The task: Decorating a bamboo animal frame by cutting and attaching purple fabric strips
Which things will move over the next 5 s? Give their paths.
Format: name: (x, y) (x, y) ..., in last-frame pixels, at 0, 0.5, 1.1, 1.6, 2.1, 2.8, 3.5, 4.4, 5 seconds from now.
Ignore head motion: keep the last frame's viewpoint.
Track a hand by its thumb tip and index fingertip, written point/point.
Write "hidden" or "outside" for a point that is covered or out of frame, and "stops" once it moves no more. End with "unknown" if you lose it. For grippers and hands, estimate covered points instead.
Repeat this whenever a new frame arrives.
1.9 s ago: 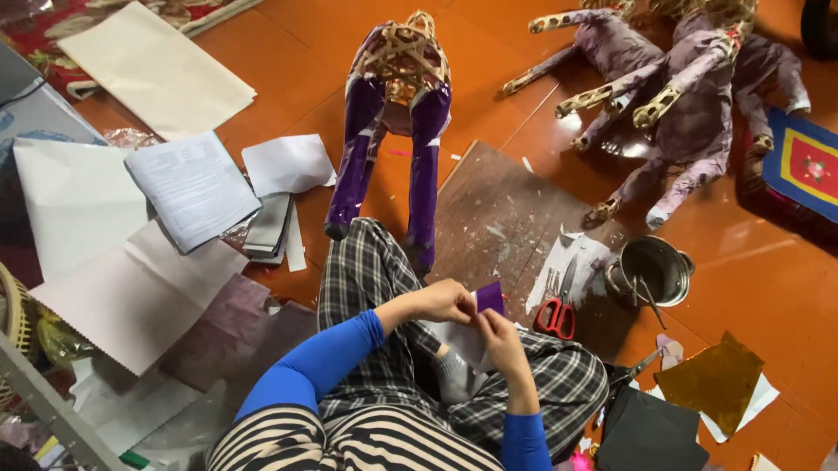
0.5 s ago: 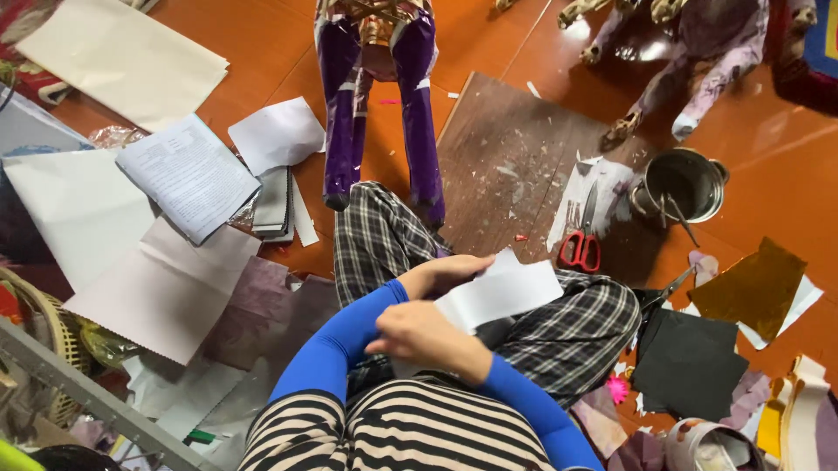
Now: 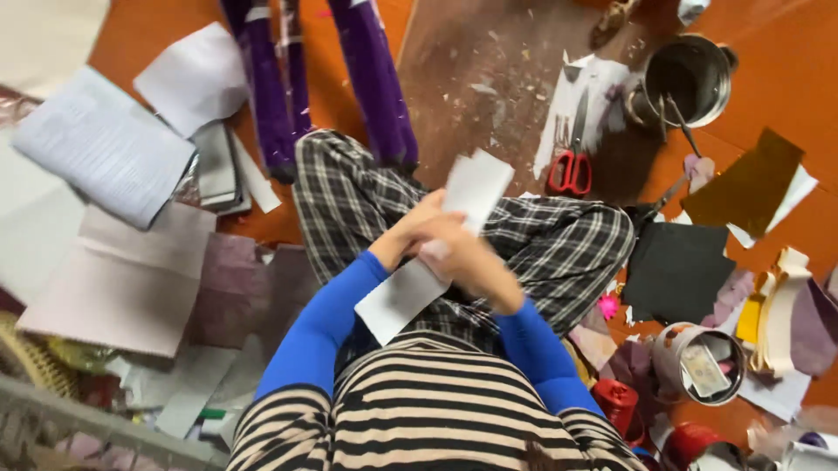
purple strip with white backing: (439, 249) (485, 188) (485, 126) (490, 128) (493, 118) (480, 124) (486, 111) (486, 121) (482, 127)
purple strip with white backing: (458, 177) (460, 155) (461, 134) (471, 80) stops
thin glue brush: (663, 120) (663, 120) (677, 104) (641, 128) (618, 143) (510, 65) (497, 197) (510, 82) (511, 76)
left hand: (473, 223)/(468, 204) (487, 195)/(494, 164) (472, 171)/(463, 158) (462, 161)/(461, 157) (472, 163)/(467, 157) (466, 182)/(465, 177) (473, 150)/(479, 154) (473, 165)/(476, 167) (468, 170)/(462, 174)
right hand: (423, 263)/(423, 257) (523, 132)/(519, 150) (668, 115)/(674, 114) (617, 142)/(633, 132) (607, 157)/(598, 152) (516, 117)/(519, 86) (506, 249)/(505, 229) (518, 135)/(515, 111) (510, 113)/(513, 90)

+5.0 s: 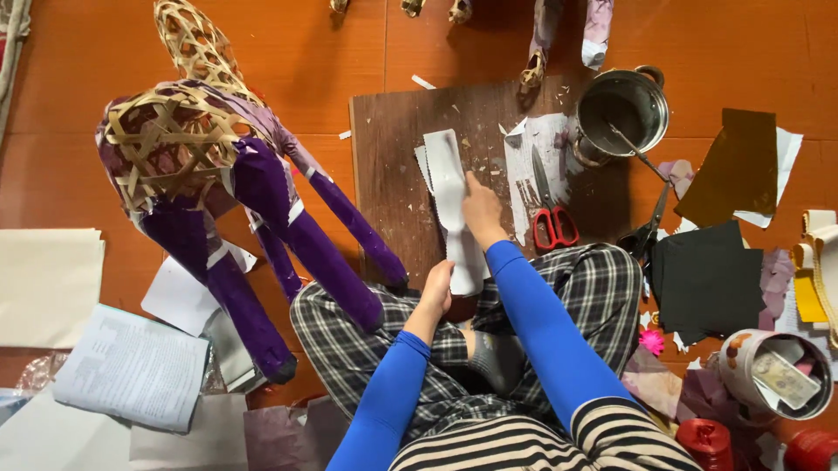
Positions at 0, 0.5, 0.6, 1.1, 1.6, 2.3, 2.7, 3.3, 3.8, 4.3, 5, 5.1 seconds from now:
purple strip with white backing: (453, 212) (450, 221) (449, 224) (471, 226) (470, 274) (310, 438) (259, 300) (164, 298) (180, 258) (211, 248) (189, 231) (141, 251)
thin glue brush: (458, 170) (559, 158) (590, 142) (586, 185) stops
left hand: (456, 257)/(454, 259) (458, 267)/(462, 261) (459, 267)/(462, 259) (468, 233)/(470, 217) (465, 314)/(441, 266) (248, 438)/(252, 422) (264, 324)/(276, 320) (93, 344)/(89, 338) (172, 289)/(160, 287) (170, 252)/(173, 241) (190, 243)/(200, 243) (184, 266)/(184, 250)
right hand: (472, 196)/(466, 173) (552, 155)/(555, 147) (586, 152)/(584, 148) (453, 287)/(455, 278) (482, 306)/(482, 298) (390, 449)/(386, 430) (233, 350)/(243, 330) (207, 246)/(219, 250) (200, 232)/(219, 238) (249, 229)/(255, 241) (171, 239)/(177, 244) (120, 241)/(125, 243)

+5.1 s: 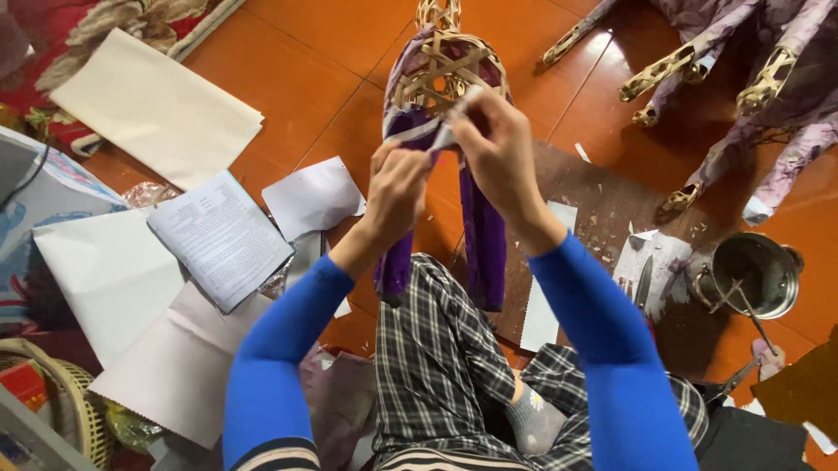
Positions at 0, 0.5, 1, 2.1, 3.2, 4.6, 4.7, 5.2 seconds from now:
bamboo animal frame with purple legs: (445, 118) (447, 117) (458, 125) (448, 132) (445, 136) (437, 144) stops
purple strip with white backing: (429, 133) (399, 123) (407, 130) (405, 134) (400, 136) (391, 136) stops
purple strip with white backing: (547, 281) (547, 281) (547, 281) (547, 281) (547, 281) (537, 265) (537, 262) (543, 288)
thin glue brush: (724, 297) (724, 297) (724, 297) (724, 297) (724, 297) (724, 297) (724, 297) (707, 289)
left hand: (421, 164)/(434, 152) (392, 121)/(393, 111) (385, 114)/(393, 111) (366, 101)/(368, 97) (364, 91)/(396, 101) (543, 308)/(529, 307) (551, 311)/(534, 320) (526, 328)/(532, 323)
right hand: (455, 116)/(452, 120) (438, 113)/(444, 131) (430, 145)/(429, 116) (425, 144)/(416, 143) (421, 133)/(410, 135) (528, 318)/(536, 315) (530, 318)/(538, 313) (672, 295)/(695, 298)

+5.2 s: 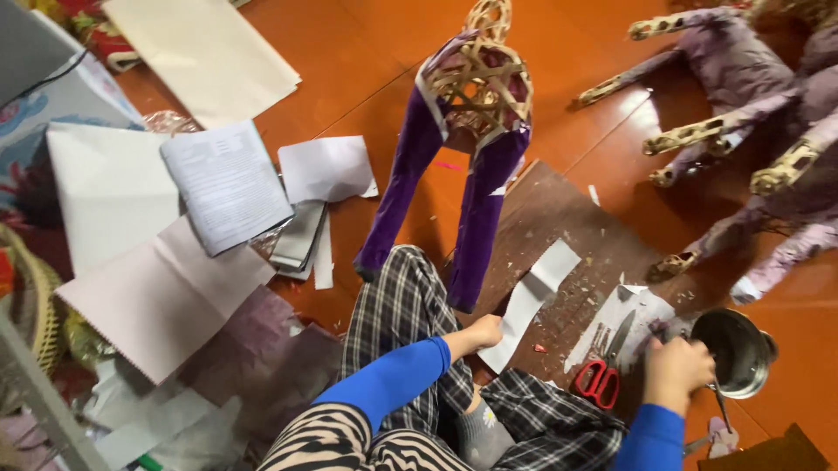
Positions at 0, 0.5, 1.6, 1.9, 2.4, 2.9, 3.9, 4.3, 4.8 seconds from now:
purple strip with white backing: (528, 304) (530, 299) (540, 294) (537, 292) (540, 281) (540, 284) (528, 297) (536, 300) (529, 290)
thin glue brush: (683, 338) (718, 364) (575, 276) (567, 284) (552, 363) (516, 382) (572, 289) (603, 297) (680, 360)
left hand: (503, 335)/(509, 334) (505, 322)/(507, 318) (511, 331)/(508, 315) (514, 332)/(509, 327) (520, 307)/(523, 312) (521, 309)/(522, 314) (507, 325)/(504, 326) (516, 330)/(515, 333) (517, 305)/(522, 307)
right hand: (649, 338)/(670, 347) (721, 393)/(723, 401) (573, 319)/(572, 296) (556, 331)/(561, 306) (534, 423)/(537, 396) (514, 428)/(517, 401) (566, 307)/(569, 289) (597, 299)/(599, 291) (630, 351)/(624, 343)

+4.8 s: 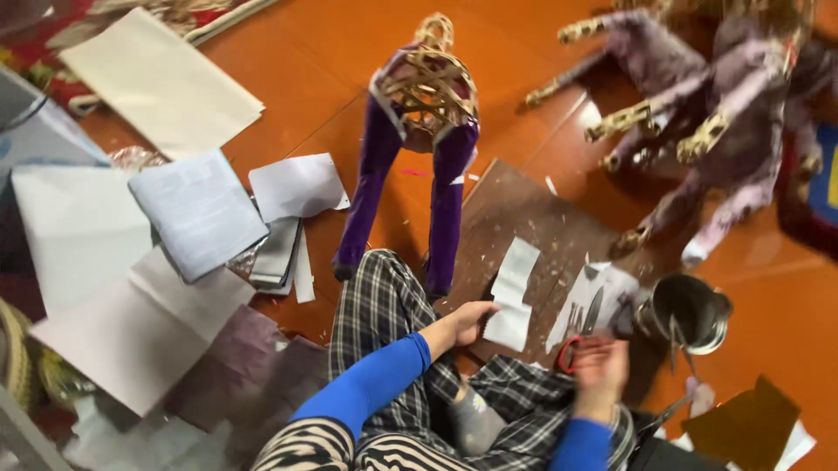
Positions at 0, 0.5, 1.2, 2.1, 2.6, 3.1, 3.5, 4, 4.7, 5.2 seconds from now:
bamboo animal frame with purple legs: (419, 131) (419, 131) (455, 172) (452, 180) (452, 180) (456, 174) (455, 175) (442, 162) (432, 167) (425, 162)
purple strip with white backing: (512, 292) (537, 329) (546, 327) (499, 248) (448, 214) (452, 201) (441, 208) (445, 184) (464, 189) (453, 184)
left hand: (502, 308)/(508, 308) (458, 292)/(472, 288) (453, 330)/(437, 265) (431, 228)/(444, 232) (446, 226)/(443, 259) (448, 208)/(461, 229) (441, 191)/(448, 219) (462, 201)/(456, 193) (471, 226)/(483, 197) (465, 222)/(473, 192)
right hand: (613, 337)/(606, 331) (586, 363)/(595, 349) (561, 334)/(572, 328) (528, 254)/(527, 236) (463, 204)/(462, 211) (456, 223)/(454, 214) (432, 232)/(448, 219) (499, 220)/(490, 201) (488, 188)/(482, 192) (479, 178)/(478, 177)

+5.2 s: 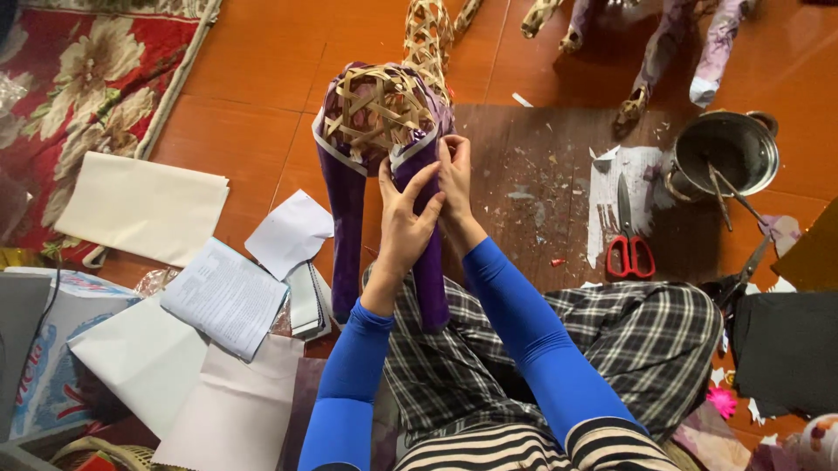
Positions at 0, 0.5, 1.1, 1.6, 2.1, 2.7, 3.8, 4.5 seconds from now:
bamboo animal frame with purple legs: (386, 150) (381, 147) (357, 160) (361, 165) (359, 164) (366, 181) stops
purple strip with white backing: (419, 160) (420, 162) (404, 170) (411, 182) (411, 154) stops
folded grey-white paper strip: (304, 300) (304, 300) (304, 300) (304, 300) (304, 300) (304, 300) (304, 302) (238, 311)
left hand: (446, 194)/(436, 162) (448, 197)/(439, 164) (446, 200)/(378, 163) (467, 259)/(420, 217) (336, 300)/(355, 263) (351, 312)/(337, 273) (310, 325)/(303, 322) (233, 323)/(242, 314)
right hand: (443, 137)/(443, 136) (437, 128)/(437, 132) (385, 152)/(410, 87) (390, 150)/(398, 81) (453, 270)/(477, 208) (495, 268)/(485, 229) (541, 294)/(541, 296) (515, 307)/(510, 300)

